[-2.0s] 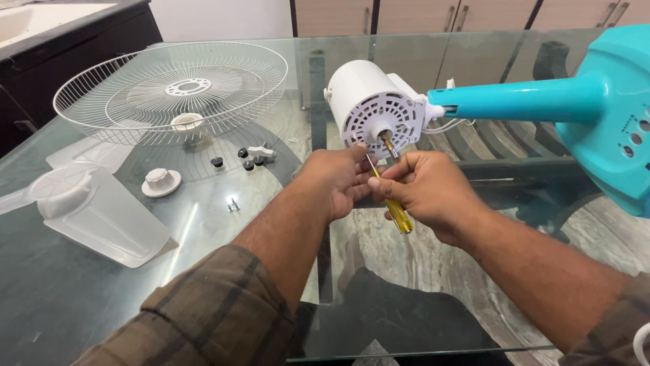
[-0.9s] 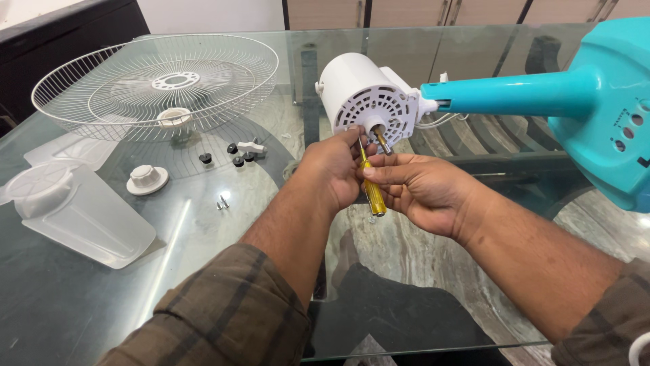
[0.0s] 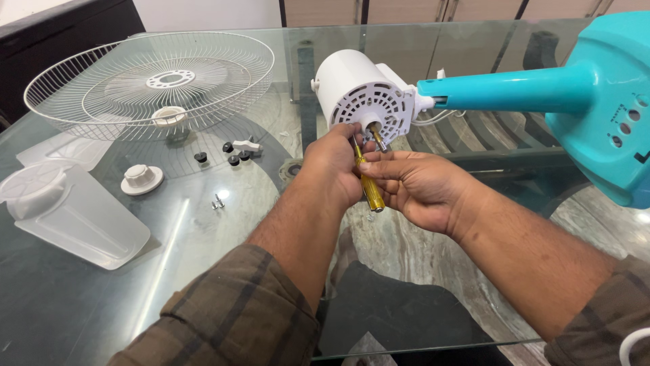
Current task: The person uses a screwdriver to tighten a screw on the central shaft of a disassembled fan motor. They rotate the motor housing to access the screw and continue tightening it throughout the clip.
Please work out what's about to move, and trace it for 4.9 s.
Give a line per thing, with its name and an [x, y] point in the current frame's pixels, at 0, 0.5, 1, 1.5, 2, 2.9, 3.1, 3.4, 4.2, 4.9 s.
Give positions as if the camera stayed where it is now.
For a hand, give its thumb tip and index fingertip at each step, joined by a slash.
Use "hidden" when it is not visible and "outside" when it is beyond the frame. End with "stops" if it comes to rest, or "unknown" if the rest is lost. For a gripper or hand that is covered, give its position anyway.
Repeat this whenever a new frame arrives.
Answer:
yellow-handled screwdriver: [368, 181] [376, 179] [376, 178] [376, 181] [378, 183] [383, 175] [383, 172] [379, 174] [406, 204] [401, 141]
left hand: [354, 124]/[360, 131] [355, 126]/[359, 133] [353, 126]/[357, 134] [347, 119]/[355, 126] [347, 120]/[354, 124] [348, 122]/[351, 132] [348, 120]/[351, 130] [347, 120]/[351, 128] [361, 128]/[371, 140] [339, 76]/[347, 90]
right hand: [369, 162]/[365, 159] [374, 161]/[363, 157] [374, 161]/[364, 159] [374, 159]/[365, 159] [377, 159]/[367, 159] [380, 153]/[368, 157] [377, 150]/[372, 156] [376, 150]/[367, 156] [398, 198]/[392, 193] [370, 146]/[382, 133]

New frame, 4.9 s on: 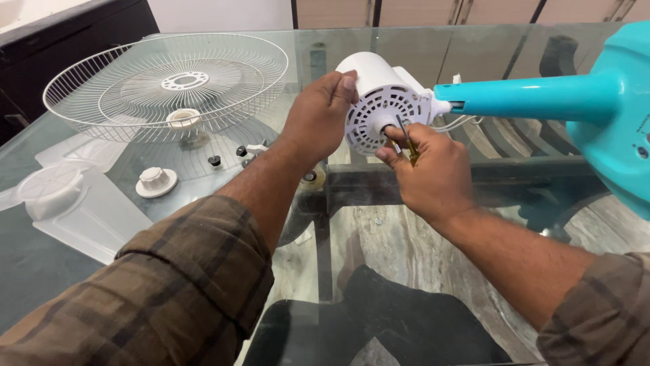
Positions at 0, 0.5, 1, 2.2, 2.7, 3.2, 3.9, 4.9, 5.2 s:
yellow-handled screwdriver: [410, 145] [470, 73] [468, 43] [461, 73] [450, 76] [444, 75] [432, 80] stops
teal fan body with white motor housing: [518, 99] [538, 91] [535, 114] [538, 111] [533, 110] [537, 108] [531, 109] [528, 107] [526, 106]
left hand: [349, 80]/[356, 93] [362, 34]/[358, 63] [365, 18]/[362, 36] [383, 21]/[406, 33] [380, 26]/[392, 32] [378, 56]/[379, 50] [389, 75]/[389, 67] [384, 92]/[383, 68] [389, 91]/[384, 79]
right hand: [379, 149]/[391, 136] [429, 67]/[440, 77] [438, 41]/[430, 58] [417, 67]/[430, 70] [412, 71]/[430, 78] [408, 74]/[423, 76] [398, 81]/[415, 78] [399, 75]/[414, 76] [400, 75]/[415, 79]

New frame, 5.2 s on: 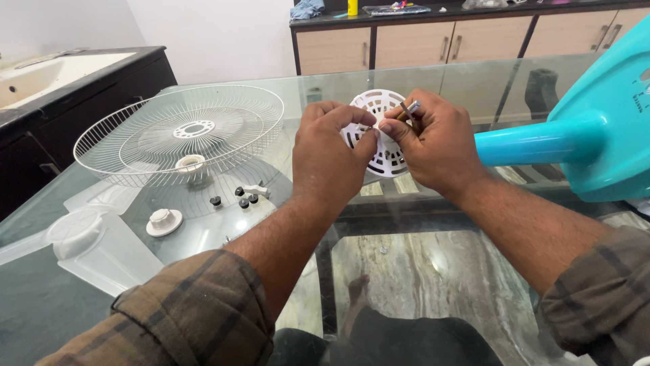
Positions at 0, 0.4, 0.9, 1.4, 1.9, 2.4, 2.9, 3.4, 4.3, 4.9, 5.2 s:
left hand: [372, 137]/[368, 126] [374, 127]/[367, 122] [375, 128]/[335, 109] [370, 129]/[335, 107] [369, 130]/[334, 109] [368, 129]/[331, 111] [372, 131]/[330, 113] [363, 133]/[331, 113] [364, 128]/[338, 110] [377, 139]/[331, 105] [393, 178]/[366, 110]

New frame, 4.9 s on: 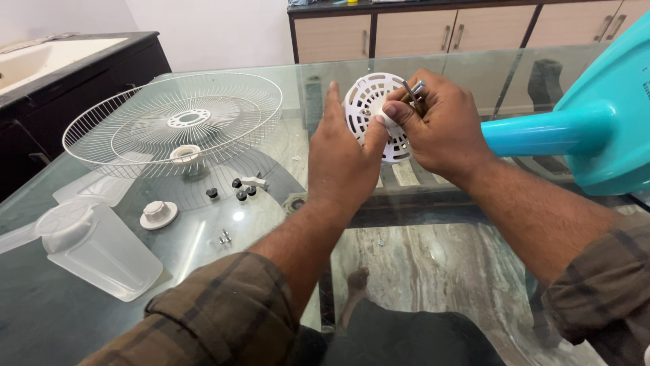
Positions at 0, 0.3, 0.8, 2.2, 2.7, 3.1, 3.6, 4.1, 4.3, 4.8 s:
yellow-handled screwdriver: [417, 104] [421, 95] [433, 83] [465, 99] [513, 20] [463, 13] [429, 28] stops
teal fan body with white motor housing: [502, 136] [509, 135] [512, 132] [517, 133] [510, 134] [505, 135] [502, 132] stops
left hand: [381, 124]/[333, 88] [397, 165]/[370, 93] [391, 156]/[378, 89] [390, 152]/[376, 85] [391, 149]/[372, 67] [397, 145]/[361, 59] [398, 143]/[361, 60] [400, 143]/[360, 63] [399, 143]/[374, 72] [398, 144]/[370, 80]
right hand: [385, 105]/[397, 108] [390, 96]/[400, 99] [399, 90]/[399, 86] [464, 100]/[475, 71] [492, 33]/[485, 31] outside [417, 35]/outside [415, 37]/outside [411, 34]/outside [410, 39]/outside

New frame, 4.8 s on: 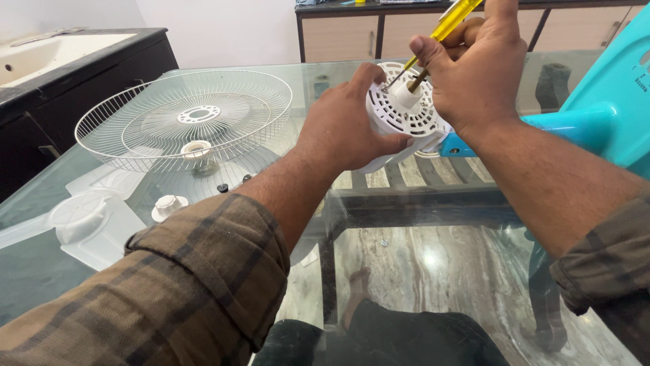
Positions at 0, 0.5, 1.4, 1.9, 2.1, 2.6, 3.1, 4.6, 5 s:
yellow-handled screwdriver: [439, 34] [434, 35] [438, 39] [457, 21] [438, 43] [439, 42] [431, 39] [433, 38] [520, 85]
left hand: [406, 145]/[380, 82] [406, 146]/[381, 80] [405, 144]/[381, 79] [406, 145]/[381, 79] [404, 145]/[380, 80] [405, 145]/[381, 80] [407, 145]/[380, 80] [404, 138]/[380, 80] [387, 96]/[383, 73]
right hand: [420, 42]/outside [429, 25]/outside [434, 26]/[449, 4] outside [442, 31]/[466, 1] [442, 22]/[467, 0] [443, 22]/[445, 18] [426, 34]/[459, 23] [531, 55]/[543, 37]

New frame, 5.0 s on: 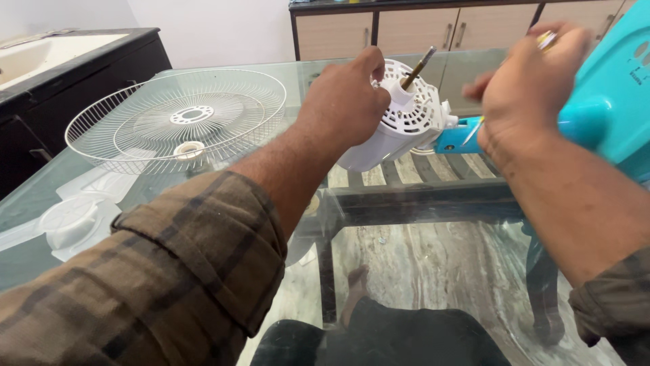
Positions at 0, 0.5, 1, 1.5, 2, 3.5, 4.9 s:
yellow-handled screwdriver: [513, 81] [463, 123] [459, 129] [460, 125] [480, 99] [471, 66] [447, 68]
teal fan body with white motor housing: [501, 131] [515, 131] [512, 131] [511, 128] [504, 134] [501, 133] [516, 132]
left hand: [381, 94]/[376, 71] [382, 86]/[377, 69] [377, 89]/[369, 62] [318, 53]/[307, 52] [377, 75]/[331, 90] [377, 77]/[333, 91] [372, 83]/[331, 96]
right hand: [523, 51]/[535, 33] [432, 110]/[442, 110] [426, 114]/[441, 110] [429, 113]/[443, 108] [499, 68]/[497, 67] [469, 39]/[513, 37] [452, 45]/[486, 26]

